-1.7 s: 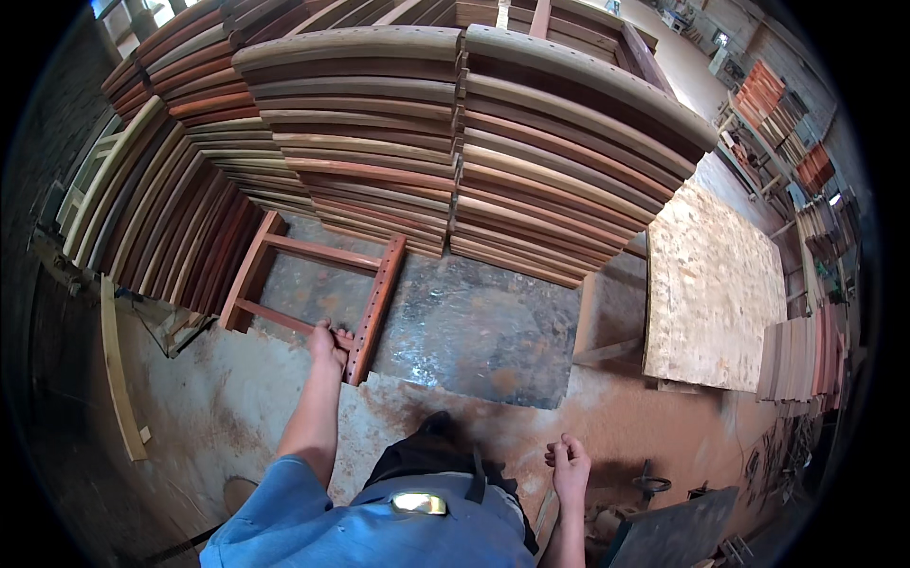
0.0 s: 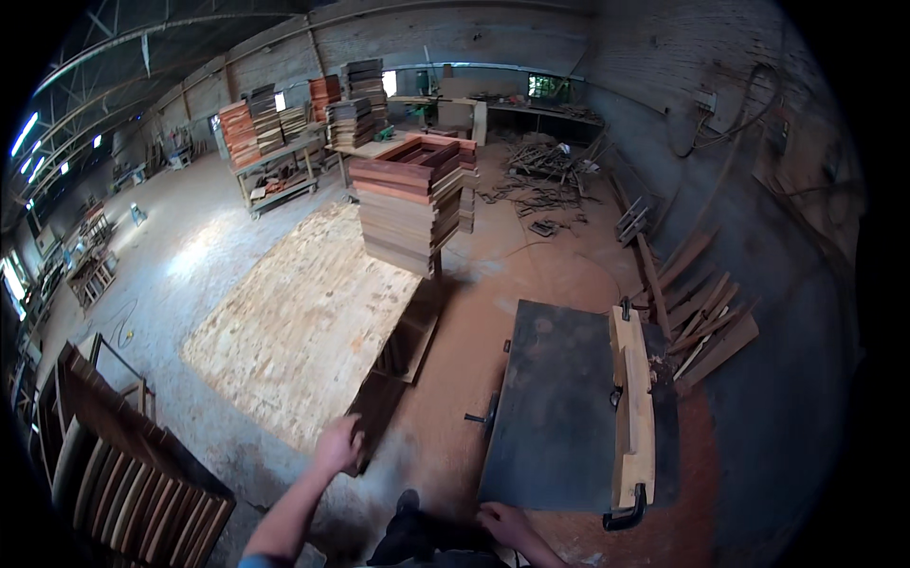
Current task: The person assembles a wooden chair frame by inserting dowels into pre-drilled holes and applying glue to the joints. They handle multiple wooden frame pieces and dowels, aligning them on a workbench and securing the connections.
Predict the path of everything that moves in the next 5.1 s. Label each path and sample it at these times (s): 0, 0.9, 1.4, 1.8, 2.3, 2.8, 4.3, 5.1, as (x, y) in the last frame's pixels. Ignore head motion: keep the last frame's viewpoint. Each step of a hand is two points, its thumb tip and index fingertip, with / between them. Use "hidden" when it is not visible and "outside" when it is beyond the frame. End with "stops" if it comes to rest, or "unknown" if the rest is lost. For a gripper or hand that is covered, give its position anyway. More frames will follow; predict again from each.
wooden chair frame with orange curved rail: (415, 153) (423, 141) (431, 153) (457, 232) (538, 443) (572, 467) (590, 415) (597, 389)
left hand: (359, 433)/(355, 418) (403, 175)/(408, 169) (441, 244)/(441, 231) (450, 321)/(461, 294) (407, 420)/(399, 430) (452, 469)/(447, 483) (461, 429)/(465, 458) (472, 402)/(475, 431)
right hand: (478, 513)/(480, 508) (500, 460)/(502, 462) (463, 309)/(466, 307) (497, 310)/(486, 309) (595, 436)/(581, 446) (555, 493)/(559, 498) (575, 445)/(580, 461) (577, 419)/(581, 434)

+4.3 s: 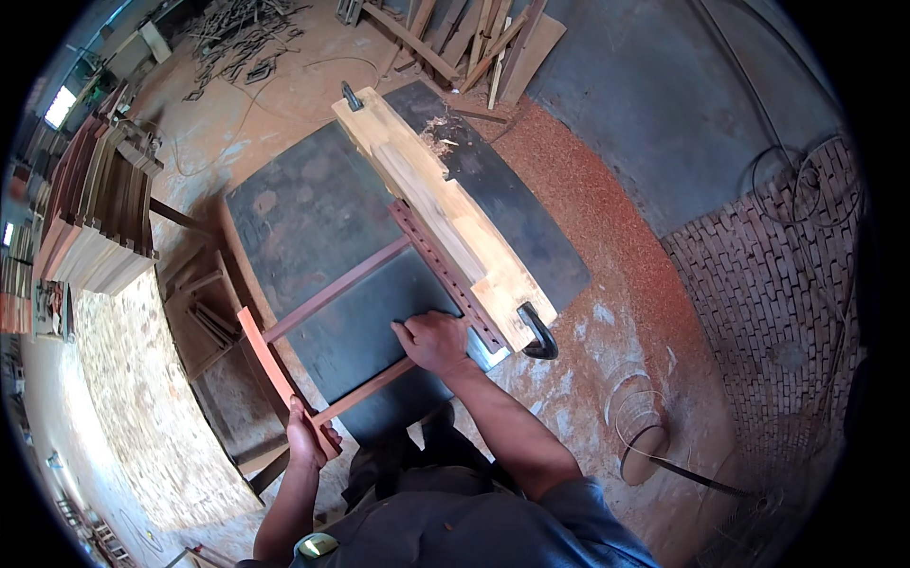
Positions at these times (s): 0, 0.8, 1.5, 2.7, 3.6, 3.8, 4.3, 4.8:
wooden chair frame with orange curved rail: (358, 329) (342, 300) (328, 277) (306, 236) (290, 210) (285, 205) (209, 283) (362, 365)
left hand: (288, 397)/(321, 415) (269, 366)/(300, 386) (257, 343)/(286, 364) (235, 298)/(260, 316) (226, 269)/(250, 285) (218, 265)/(241, 279) (207, 372)/(231, 368) (304, 431)/(309, 441)
right hand: (397, 325)/(419, 338) (375, 293)/(395, 305) (358, 270)/(378, 281) (328, 222)/(345, 233) (313, 198)/(330, 206) (292, 232)/(305, 224) (215, 331)/(225, 323) (394, 421)/(412, 436)

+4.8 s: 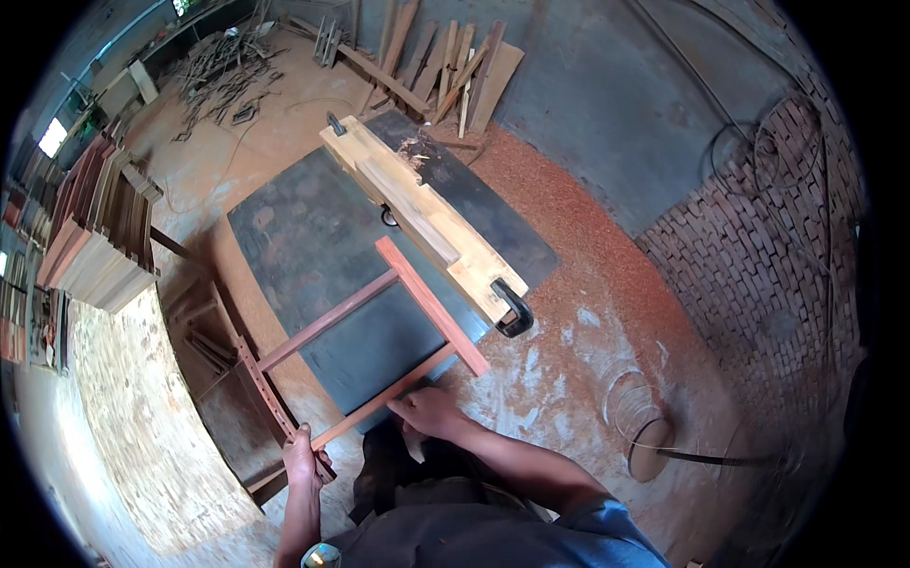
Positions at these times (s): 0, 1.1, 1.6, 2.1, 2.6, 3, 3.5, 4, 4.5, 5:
wooden chair frame with orange curved rail: (355, 355) (364, 334) (354, 320) (343, 303) (330, 283) (320, 268) (308, 253) (301, 239) (291, 228) (263, 240)
left hand: (302, 426)/(307, 437) (294, 400)/(326, 421) (285, 388)/(318, 411) (274, 369)/(304, 394) (261, 346)/(288, 368) (252, 328)/(278, 352) (243, 311)/(267, 331) (235, 297)/(257, 317) (228, 283)/(250, 302) (230, 301)/(237, 316)
right hand: (389, 403)/(408, 419) (391, 327)/(413, 337) (380, 313)/(401, 323) (367, 297)/(388, 307) (350, 276)/(371, 285) (340, 260)/(358, 270) (327, 243)/(345, 253) (316, 228)/(333, 238) (307, 215)/(322, 224) (303, 244)/(310, 258)

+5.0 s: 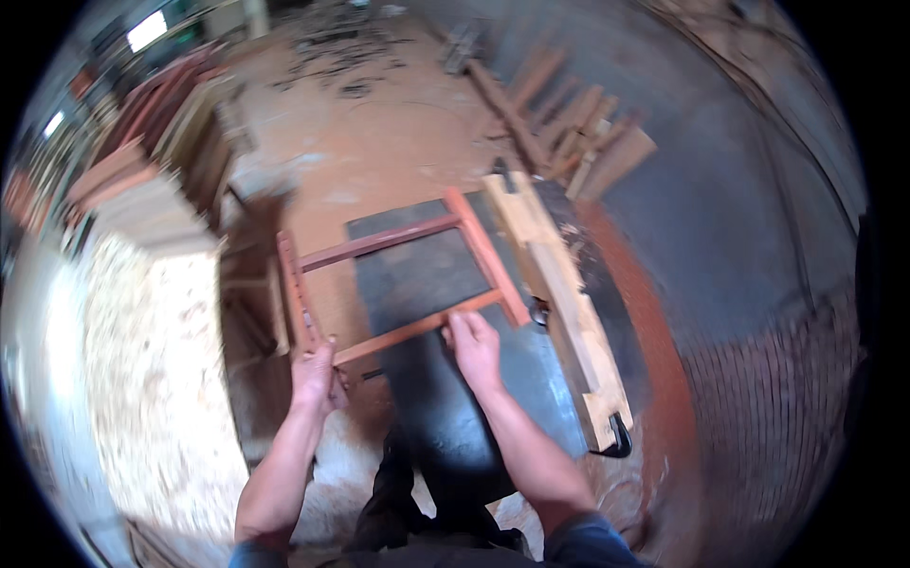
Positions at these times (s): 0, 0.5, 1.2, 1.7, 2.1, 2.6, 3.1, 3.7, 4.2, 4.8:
wooden chair frame with orange curved rail: (398, 284) (352, 428) outside outside outside outside hidden hidden hidden hidden
wooden chair frame with dark red curved rail: (146, 121) (146, 121) (146, 121) (146, 121) (146, 121) (146, 121) (146, 121) (146, 121) (153, 117) (169, 224)
left hand: (332, 336)/(332, 354) (398, 535)/(394, 529) outside outside outside outside outside (165, 322)/(145, 294) (124, 170)/(128, 152) (209, 328)/(193, 303)
right hand: (449, 313)/(448, 328) (399, 432)/(410, 442) outside outside outside outside outside/(391, 557) (404, 487)/(408, 470) (402, 467)/(411, 459) (234, 304)/(222, 304)

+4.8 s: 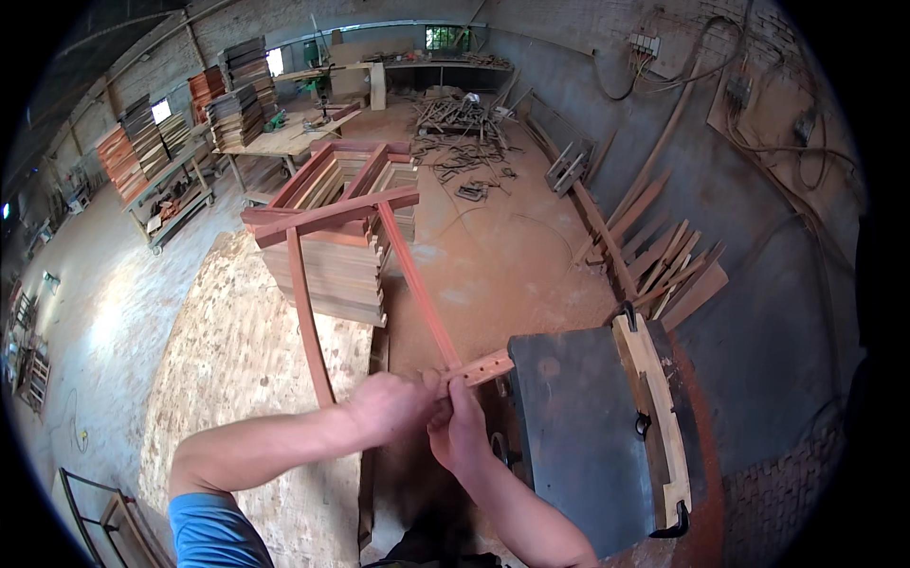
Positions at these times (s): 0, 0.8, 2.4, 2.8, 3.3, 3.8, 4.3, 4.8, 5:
wooden chair frame with dark red curved rail: (367, 301) (548, 544) (575, 505) (575, 495) (573, 482) (574, 465) (570, 447) (566, 429) (564, 422)
left hand: (431, 409)/(415, 386) (445, 553)/(445, 561) (484, 531)/(492, 547) (486, 524)/(493, 540) (490, 509)/(490, 523) (486, 491)/(489, 509) (484, 471)/(488, 490) (480, 453)/(490, 473) (480, 445)/(490, 465)
right hand: (455, 394)/(437, 390) (632, 498)/(618, 509) (608, 504)/(613, 514) (608, 498)/(613, 507) (605, 484)/(610, 494) (603, 469)/(610, 480) (600, 451)/(606, 463) (596, 436)/(601, 446) (595, 428)/(600, 439)

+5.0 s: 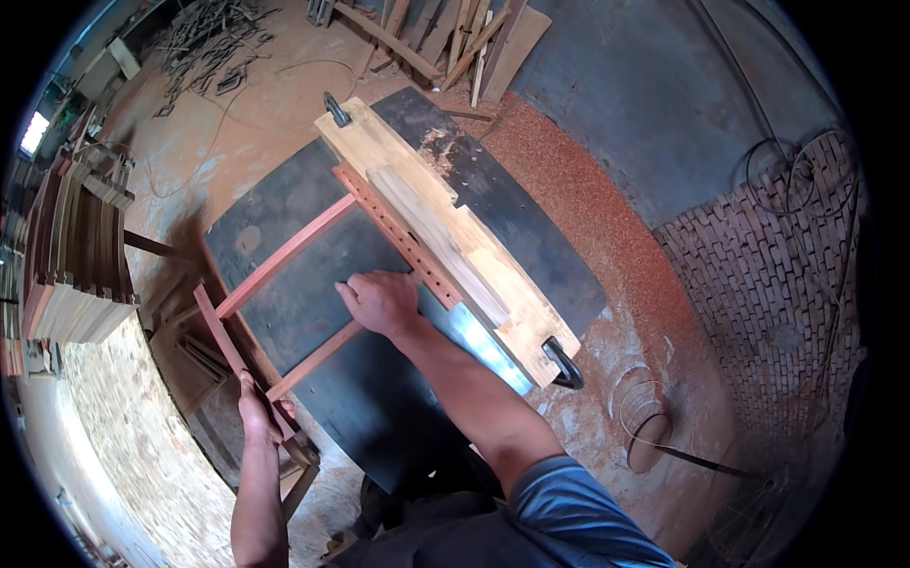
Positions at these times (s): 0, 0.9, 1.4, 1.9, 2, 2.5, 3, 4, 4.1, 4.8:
wooden chair frame with dark red curved rail: (313, 293) (295, 264) (285, 252) (266, 249) (247, 266) (317, 380) (392, 417) (391, 398) (387, 395) (373, 370)
left hand: (240, 371)/(271, 383) (221, 339)/(253, 353) (215, 326)/(246, 339) (199, 320)/(220, 334) (167, 335)/(195, 344) (276, 463)/(295, 467) (347, 477)/(356, 480) (319, 457)/(352, 460) (317, 454)/(350, 457) (295, 435)/(329, 444)
right hand: (343, 286)/(363, 296) (319, 254)/(337, 264) (307, 239)/(328, 249) (273, 317)/(280, 292) (254, 333)/(252, 311) (356, 437)/(356, 429) (450, 440)/(456, 435) (437, 380)/(456, 391) (434, 378)/(454, 388) (412, 360)/(433, 373)

